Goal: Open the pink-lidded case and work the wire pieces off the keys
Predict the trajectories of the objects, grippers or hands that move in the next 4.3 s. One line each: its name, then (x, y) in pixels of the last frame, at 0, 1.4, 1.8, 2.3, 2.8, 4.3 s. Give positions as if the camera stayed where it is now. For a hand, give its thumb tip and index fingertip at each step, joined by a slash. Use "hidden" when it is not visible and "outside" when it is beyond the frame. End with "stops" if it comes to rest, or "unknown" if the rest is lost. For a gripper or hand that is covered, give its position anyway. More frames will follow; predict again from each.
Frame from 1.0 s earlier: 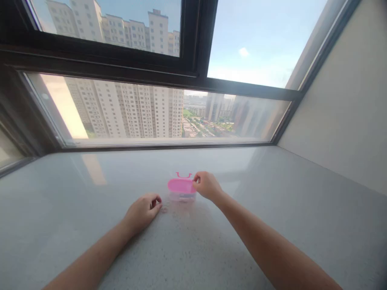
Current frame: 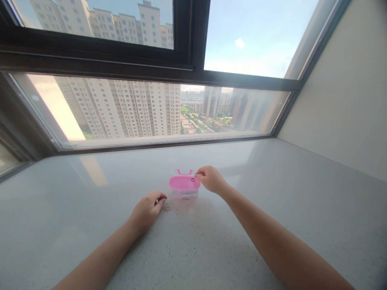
left hand: (164, 200)/(167, 201) (163, 205)/(166, 209) (161, 200)/(162, 202) (157, 197)/(160, 196) (157, 193)/(157, 195) (154, 196)/(150, 210)
right hand: (198, 176)/(196, 181) (186, 211)/(183, 212) (189, 211)/(188, 211) (190, 218)/(186, 215) (192, 215)/(192, 212) (198, 193)/(199, 200)

